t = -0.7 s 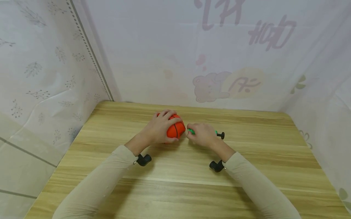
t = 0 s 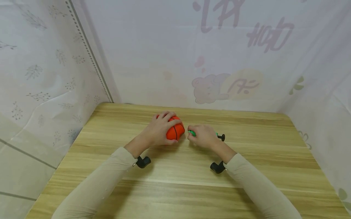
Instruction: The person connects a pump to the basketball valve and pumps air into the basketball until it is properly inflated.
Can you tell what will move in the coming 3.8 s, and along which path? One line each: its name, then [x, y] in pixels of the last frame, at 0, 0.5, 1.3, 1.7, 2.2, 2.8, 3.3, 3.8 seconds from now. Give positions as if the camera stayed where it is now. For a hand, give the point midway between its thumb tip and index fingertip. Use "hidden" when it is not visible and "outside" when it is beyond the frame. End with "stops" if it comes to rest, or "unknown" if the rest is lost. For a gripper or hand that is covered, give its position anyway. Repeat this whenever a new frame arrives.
green hand pump with black handle: [206, 135] [207, 136] [217, 135] [225, 135] [227, 138] stops
right hand: [187, 136] [187, 136] [196, 135] [205, 132] [209, 138] [209, 139] [209, 138] [211, 135]

